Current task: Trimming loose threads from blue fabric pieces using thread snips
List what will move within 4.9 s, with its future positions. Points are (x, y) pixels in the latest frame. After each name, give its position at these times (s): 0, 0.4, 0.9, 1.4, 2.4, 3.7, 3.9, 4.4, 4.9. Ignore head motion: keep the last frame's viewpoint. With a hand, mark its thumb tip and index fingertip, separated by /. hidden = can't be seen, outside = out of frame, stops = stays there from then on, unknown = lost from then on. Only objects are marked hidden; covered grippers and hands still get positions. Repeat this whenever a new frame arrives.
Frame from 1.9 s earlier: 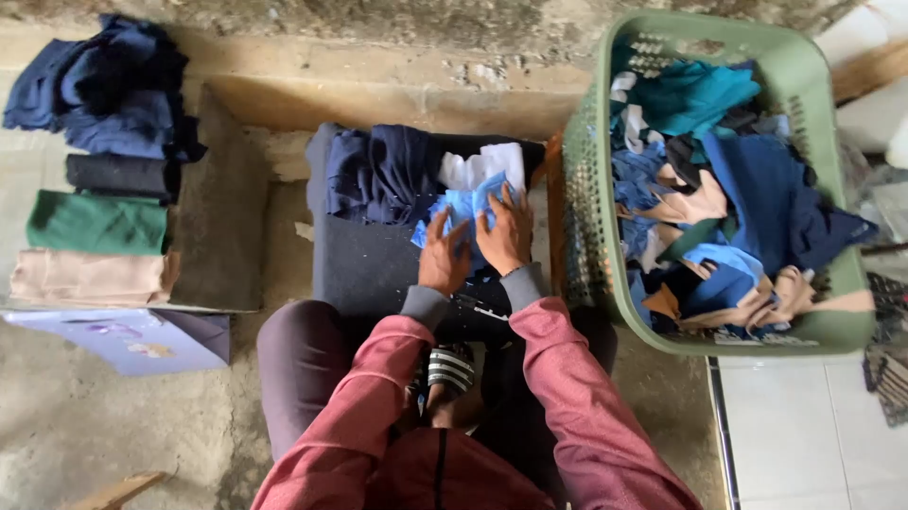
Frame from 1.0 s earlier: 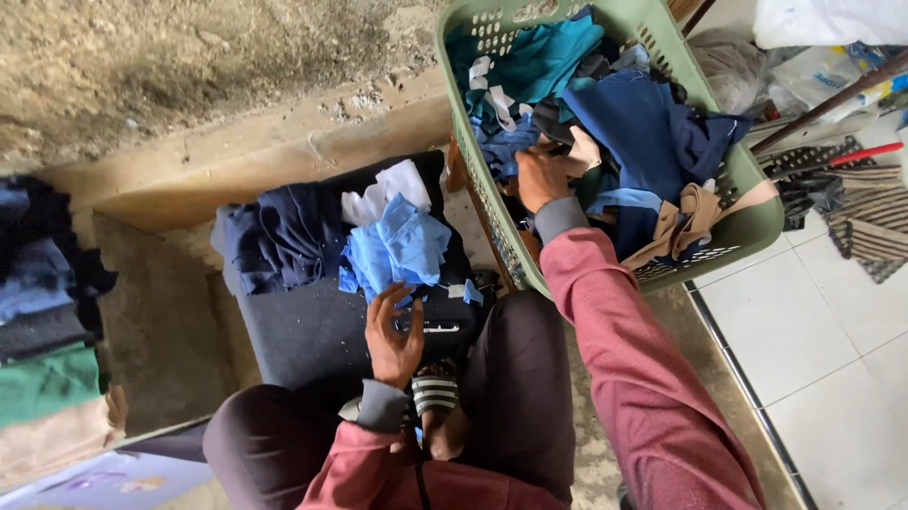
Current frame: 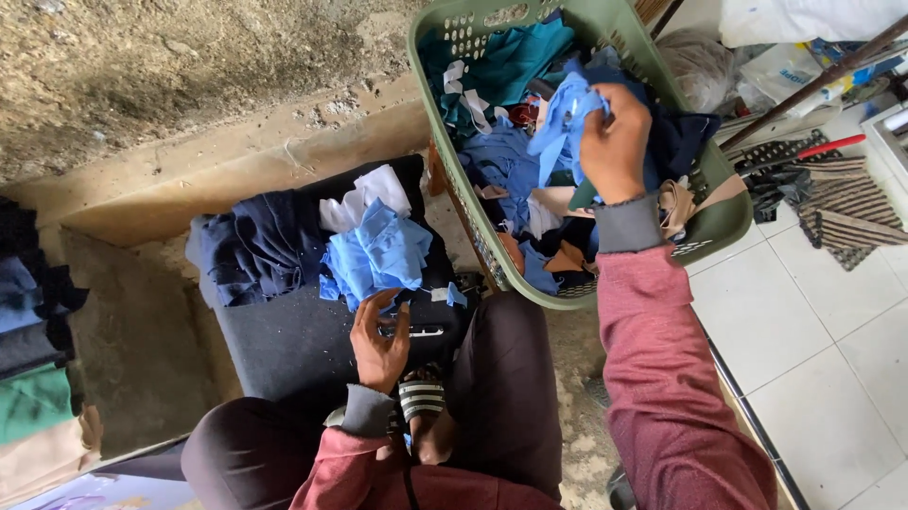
light blue fabric bundle: (565, 125) (614, 101) (492, 114) (481, 125) (479, 195) (248, 350) (270, 352) (286, 344) (289, 361)
left hand: (403, 308)/(400, 290) (419, 292)/(416, 276) (585, 187)/(566, 152) (510, 100)/(522, 110) (507, 175)/(498, 164) (323, 304)/(317, 304) (306, 336)/(299, 338) (337, 363)/(316, 359) (304, 351)/(288, 337)
right hand: (599, 103)/(587, 95) (656, 42)/(644, 44) (535, 99)/(522, 103) (543, 195)/(586, 138) (487, 163)/(492, 121) (300, 321)/(299, 307) (327, 334)/(315, 302) (283, 389)/(280, 341) (299, 334)/(293, 333)

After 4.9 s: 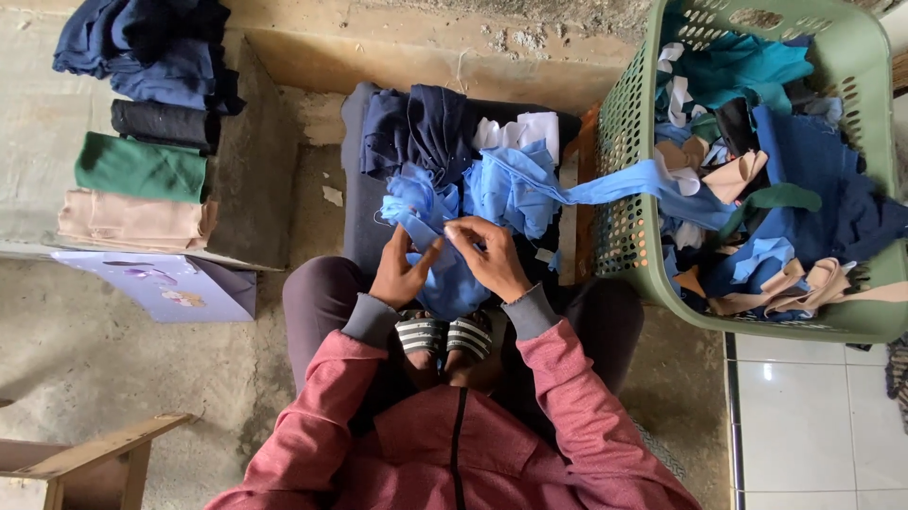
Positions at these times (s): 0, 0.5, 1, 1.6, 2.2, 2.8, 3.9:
left hand: (441, 242)/(432, 223) (435, 250)/(443, 232) (436, 224)/(434, 246) (432, 225)/(433, 245) (439, 238)/(436, 233) (442, 231)/(443, 224) (467, 253)/(456, 247)
right hand: (450, 225)/(442, 222) (447, 241)/(452, 228) (439, 241)/(448, 227) (452, 225)/(453, 216) (434, 237)/(436, 219) (455, 220)/(448, 229) (535, 192)/(527, 198)

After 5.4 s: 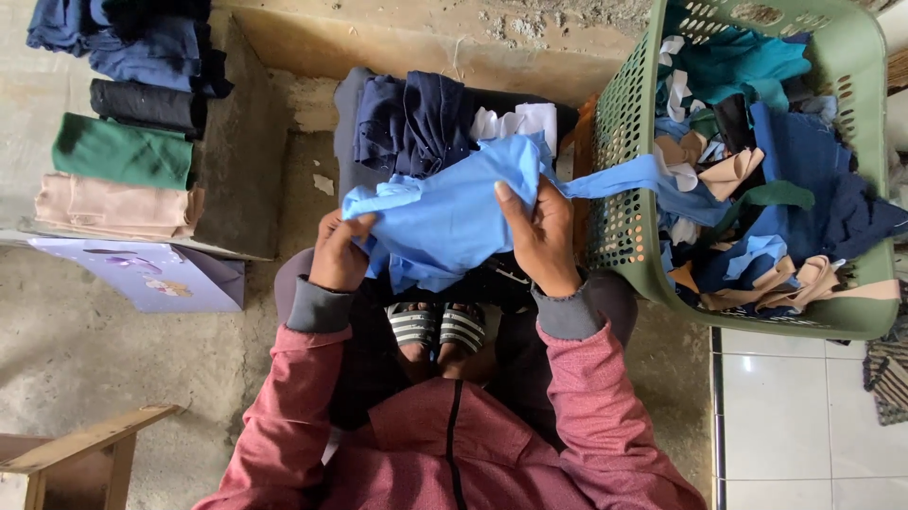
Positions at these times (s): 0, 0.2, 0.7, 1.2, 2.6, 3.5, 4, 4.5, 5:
light blue fabric bundle: (443, 220) (437, 231) (426, 236) (425, 242) (438, 243) (427, 233) (444, 198) (458, 224) (495, 201)
left hand: (370, 217)/(360, 235) (362, 202)/(354, 237) (370, 193)/(351, 241) (355, 184)/(339, 208) (465, 236)/(430, 251) (456, 178)/(408, 217) (383, 81)/(353, 142) (460, 240)/(430, 212) (433, 265)/(412, 245)
right hand: (502, 191)/(509, 214) (497, 207)/(512, 206) (509, 226)/(505, 229) (509, 255)/(499, 262) (523, 202)/(514, 188) (457, 275)/(454, 284) (504, 209)/(497, 216) (512, 132)/(502, 161) (615, 132)/(583, 165)

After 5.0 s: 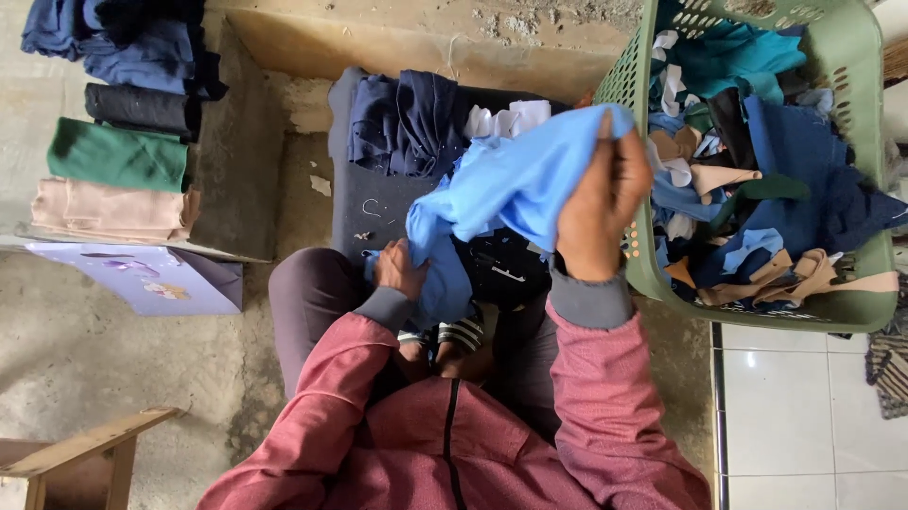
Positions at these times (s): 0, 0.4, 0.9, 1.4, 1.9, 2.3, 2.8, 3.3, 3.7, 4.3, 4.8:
light blue fabric bundle: (490, 198) (554, 214) (491, 236) (442, 244) (422, 231) (395, 200) (453, 208) (444, 217) (420, 205) (425, 229) (424, 238)
left hand: (430, 264)/(409, 244) (424, 203)/(406, 204) (453, 227)/(428, 192) (462, 205)/(467, 205) (420, 156)/(426, 162) (271, 84)/(278, 101) (424, 180)/(420, 179) (450, 174)/(442, 208) (353, 160)/(348, 186) (374, 191)/(380, 216) (438, 206)/(437, 223)
right hand: (604, 124)/(572, 159) (741, 194)/(788, 170) (567, 183)/(561, 220) (469, 235)/(489, 230) (471, 263)/(485, 260) (527, 236)/(528, 227) (558, 162)/(567, 164) (478, 221)/(481, 193) (534, 178)/(516, 152) (509, 168)/(518, 155) (486, 217)/(481, 182)

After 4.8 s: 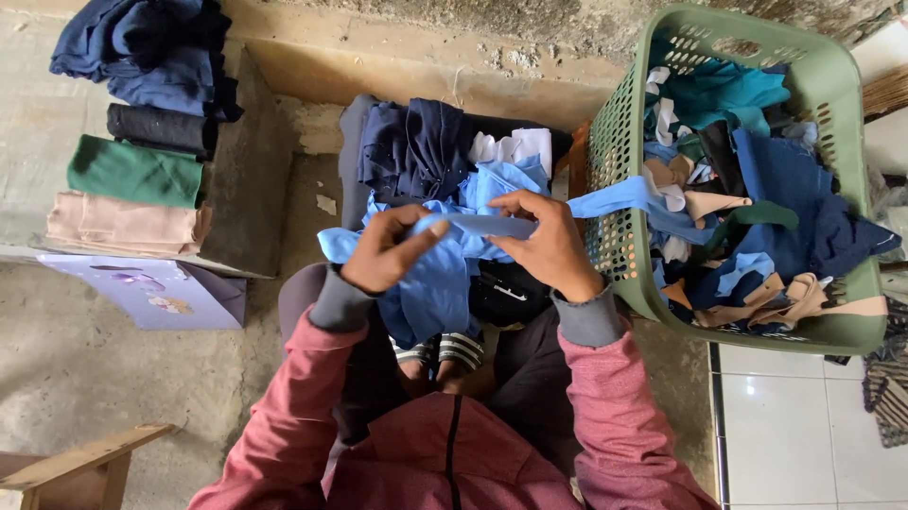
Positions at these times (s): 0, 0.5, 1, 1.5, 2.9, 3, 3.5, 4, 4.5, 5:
left hand: (447, 226)/(446, 241) (324, 182)/(332, 216) (416, 248)/(405, 216) (481, 252)/(486, 264) (469, 274)/(463, 323) (461, 275)/(446, 326) (465, 291)/(474, 297) (459, 286)/(471, 290) (451, 277)/(459, 274) (452, 279)/(453, 266)
right hand: (491, 237)/(488, 204) (535, 232)/(515, 209) (515, 257)/(506, 262) (512, 267)/(500, 243) (486, 289)/(473, 285) (485, 296)/(483, 273) (487, 291)/(501, 262) (482, 304)/(493, 246) (505, 284)/(513, 273) (507, 286)/(518, 286)

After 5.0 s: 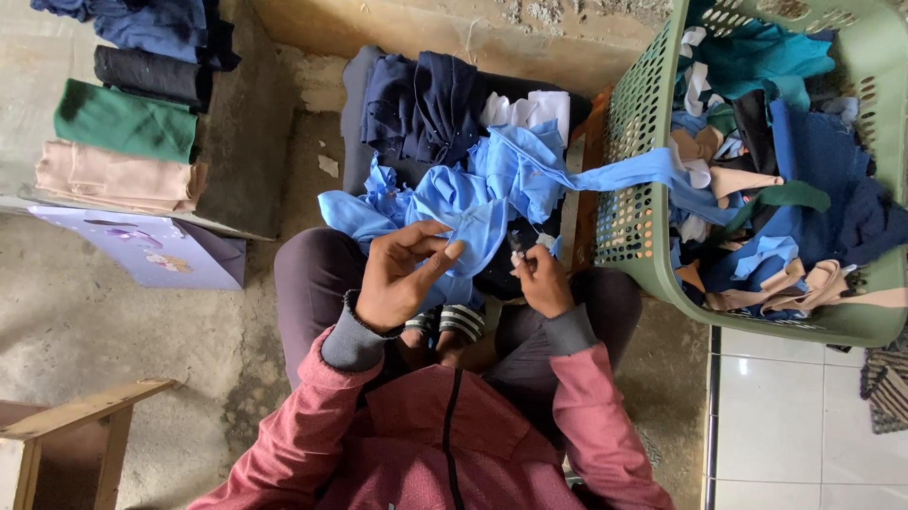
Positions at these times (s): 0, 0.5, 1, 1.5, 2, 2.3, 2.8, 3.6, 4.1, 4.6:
light blue fabric bundle: (440, 227) (448, 228) (444, 239) (440, 242) (431, 248) stops
black thread snips: (516, 248) (534, 257) (513, 261) (504, 247) (495, 238) (491, 237) (487, 239) (491, 311) (499, 308) (500, 307)
left hand: (457, 250)/(459, 236) (467, 258)/(467, 237) (478, 288)/(491, 259) (446, 263)/(447, 255) (467, 303)/(454, 290) (468, 312)/(462, 268) (469, 313)/(466, 265) (460, 302)/(459, 258) (468, 308)/(469, 263) (471, 309)/(472, 265)
right hand: (513, 259)/(524, 260) (493, 250)/(494, 252) (478, 274)/(489, 289) (469, 270)/(485, 275) (466, 249)/(489, 270) (461, 249)/(480, 269) (457, 251)/(473, 267) (501, 320)/(494, 358) (501, 319)/(484, 343) (502, 318)/(484, 327)

